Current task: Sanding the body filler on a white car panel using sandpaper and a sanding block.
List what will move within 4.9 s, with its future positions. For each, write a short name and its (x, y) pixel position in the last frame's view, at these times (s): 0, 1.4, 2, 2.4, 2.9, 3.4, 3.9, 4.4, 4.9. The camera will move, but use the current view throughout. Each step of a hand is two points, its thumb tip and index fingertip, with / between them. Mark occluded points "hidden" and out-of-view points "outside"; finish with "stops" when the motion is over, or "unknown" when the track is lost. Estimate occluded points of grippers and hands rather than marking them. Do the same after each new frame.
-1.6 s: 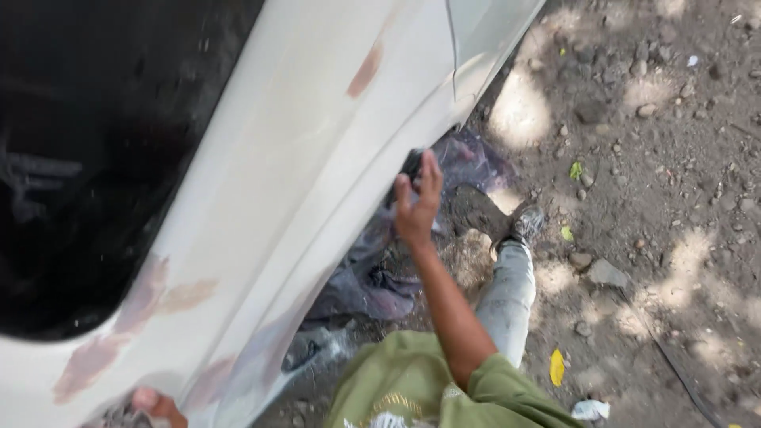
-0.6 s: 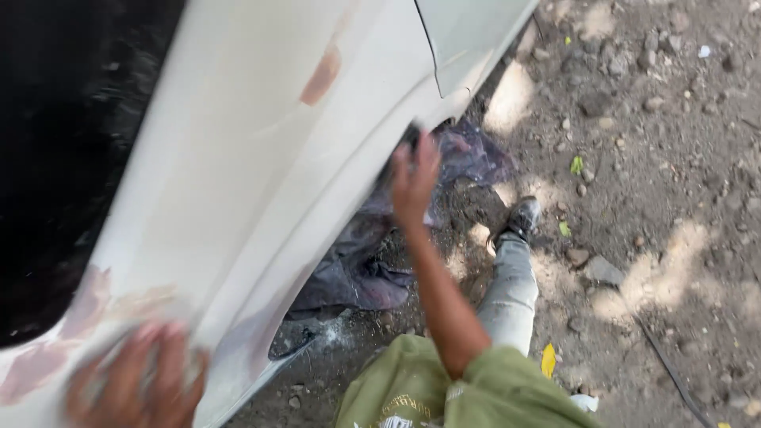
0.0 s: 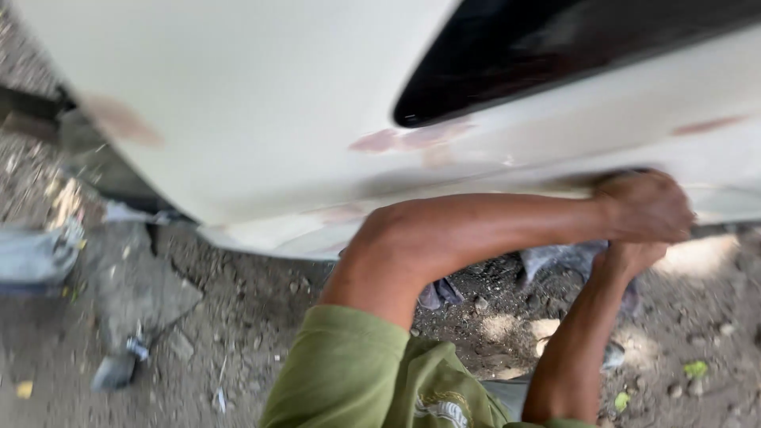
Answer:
black sanding block with sandpaper: hidden (666, 227) (660, 233) (652, 226) (626, 222) (647, 236) (608, 222) (668, 227) (707, 216)
crumpled gray rag: hidden (361, 209) (454, 216) (440, 203) (423, 192) (402, 195) (409, 191) (402, 188) (421, 186)
left hand: (669, 216)/(645, 217) (384, 197)/(390, 198) (461, 195)/(475, 186) (445, 190)/(462, 178) (438, 177)/(441, 177) (411, 177)/(415, 175) (420, 168)/(422, 173) (412, 165)/(420, 162) (431, 172)/(440, 168)
right hand: (627, 211)/(633, 212) (655, 224)/(688, 227) (663, 234)/(686, 233) (665, 223)/(681, 225) (641, 222)/(661, 227) (673, 236)/(667, 236) (623, 229)/(637, 235) (656, 224)/(681, 225) (681, 221)/(697, 217)

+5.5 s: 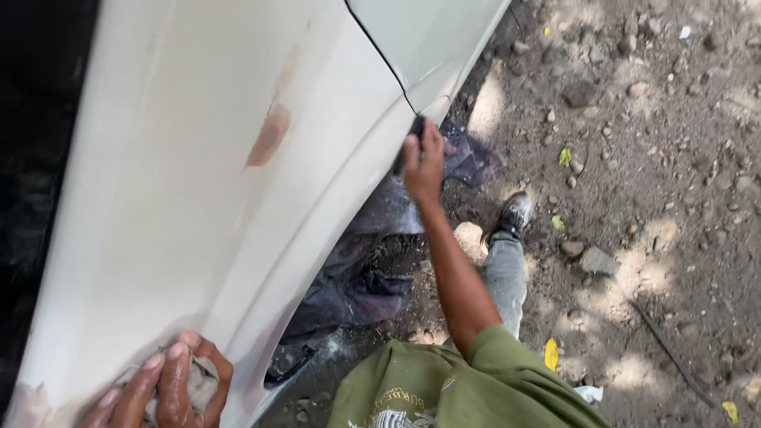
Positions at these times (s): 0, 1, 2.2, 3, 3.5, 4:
black sanding block with sandpaper: (413, 136) (361, 194) (356, 223) (392, 192) (365, 227) (331, 266)
crumpled gray rag: (184, 383) (176, 383) (192, 389) (214, 393) (213, 386) (202, 396)
left hand: (194, 354)/(178, 351) (192, 355)/(182, 346) (214, 345)/(210, 353) (228, 353)/(227, 359) (235, 352)/(233, 357) (223, 353)/(221, 360)
right hand: (406, 140)/(424, 117) (373, 185)/(396, 158) (363, 214)/(388, 192) (394, 188)/(414, 169) (373, 224)/(398, 197) (340, 256)/(365, 229)

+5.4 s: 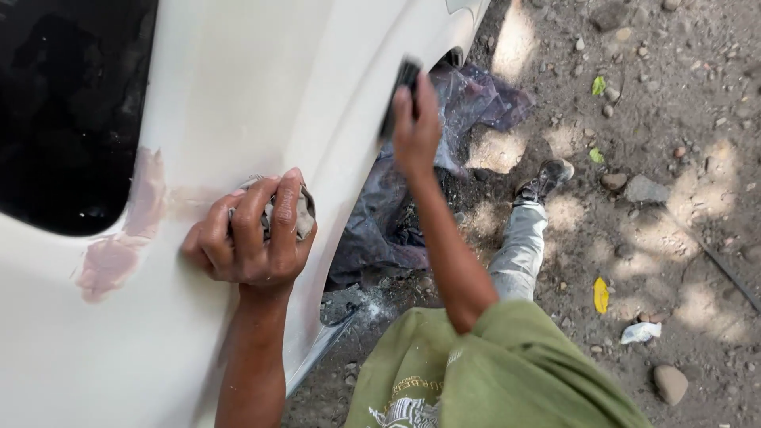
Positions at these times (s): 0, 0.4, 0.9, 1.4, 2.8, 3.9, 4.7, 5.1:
black sanding block with sandpaper: (402, 90) (406, 92) (367, 170) (387, 125) (400, 81) (400, 74) (408, 77) (420, 61)
crumpled gray rag: (274, 212) (280, 206) (280, 212) (285, 210) (295, 161) (323, 225) (289, 268) (293, 265)
left hand: (290, 176)/(293, 177) (293, 174)/(295, 174) (294, 182)/(294, 178) (301, 184)/(298, 176) (313, 133)/(312, 139) (316, 188)/(320, 171) (290, 235)/(283, 232) (290, 231)/(284, 230)
right hand: (392, 113)/(395, 98) (394, 119)/(414, 89) (370, 160)/(390, 139) (383, 125)/(407, 106) (389, 107)/(410, 81) (399, 83)/(409, 63) (400, 92)/(419, 71) (409, 75)/(420, 65)

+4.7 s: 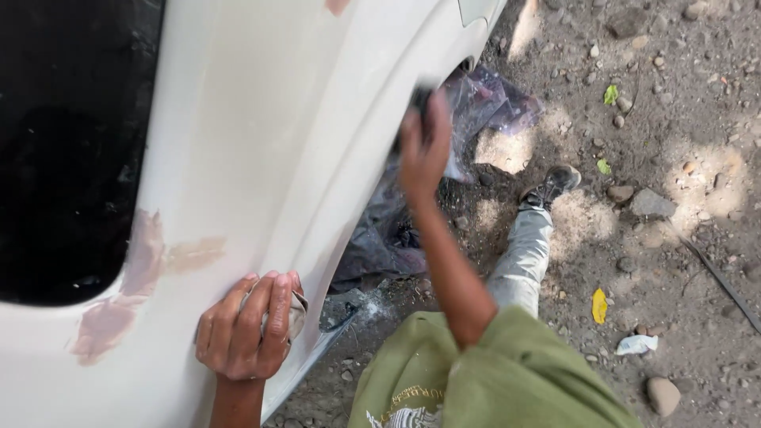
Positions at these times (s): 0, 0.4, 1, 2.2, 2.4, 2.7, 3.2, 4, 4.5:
black sanding block with sandpaper: (419, 105) (432, 87) (426, 98) (372, 198) (445, 87) (385, 181) (436, 86) (559, 130) (543, 192)
crumpled gray rag: (289, 314) (292, 311) (284, 332) (296, 309) (300, 311) (299, 308) (338, 268) hidden hidden
left hand: (291, 276)/(284, 278) (291, 272)/(285, 276) (292, 290)/(282, 292) (288, 276)/(282, 275) (293, 276)/(286, 275) (292, 279)/(287, 276) (347, 241)/(330, 234) (493, 78)/(480, 68) (398, 223)/(399, 236)
right hand: (409, 121)/(430, 98) (419, 101)/(431, 90) (418, 110)/(430, 100) (375, 192)/(394, 170) (434, 99)/(449, 89) (381, 179)/(403, 158) (426, 96)/(442, 82) (562, 125)/(556, 114) (543, 185)/(533, 175)

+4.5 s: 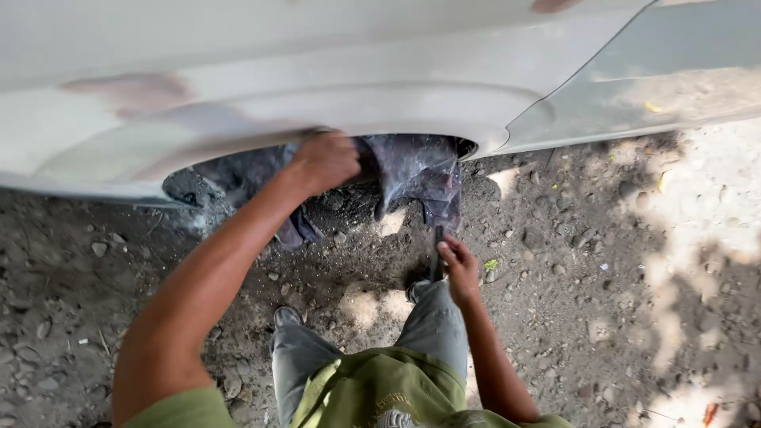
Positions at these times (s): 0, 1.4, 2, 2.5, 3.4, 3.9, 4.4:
black sanding block with sandpaper: (438, 252) (367, 260) (300, 304) (293, 300) (200, 314) (166, 360) outside
crumpled gray rag: hidden (363, 289) (293, 337) (283, 336) (212, 363) hidden hidden
left hand: (344, 163)/(335, 172) (358, 261)/(357, 264) (287, 305)/(288, 300) (280, 299)/(280, 295) (191, 330)/(198, 334) (157, 410)/(144, 395) outside
right hand: (444, 247)/(443, 237) (444, 178)/(456, 132) (322, 156)/(379, 121) (391, 130)/(451, 96) (215, 314)/(220, 291) (193, 320)/(181, 330) outside

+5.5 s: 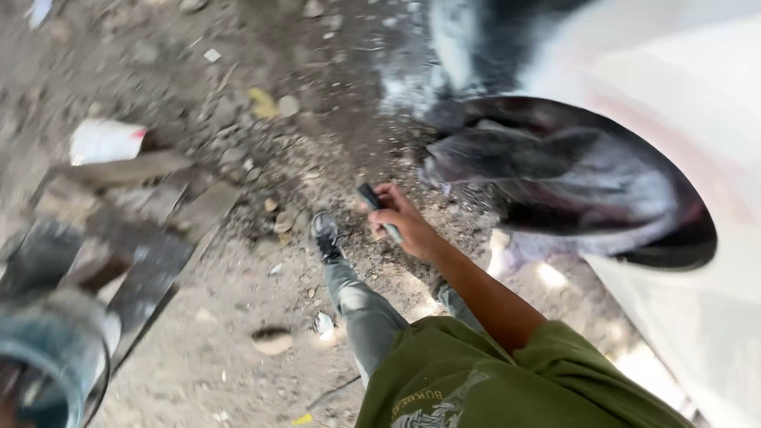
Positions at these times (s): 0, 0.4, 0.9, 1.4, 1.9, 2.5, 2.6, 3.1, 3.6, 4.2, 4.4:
black sanding block with sandpaper: (378, 209) (500, 215) outside (755, 145) outside (652, 206) (679, 223) (685, 153) (742, 134) outside outside
crumpled gray rag: hidden (203, 255) outside outside (586, 198) (622, 242) (641, 241) outside outside outside outside
right hand: (376, 217)/(376, 198) (493, 225)/(498, 203) outside (757, 174)/(760, 157) (744, 178)/(756, 161) (656, 231)/(709, 190) (688, 247)/(727, 198) (757, 248)/outside outside outside outside

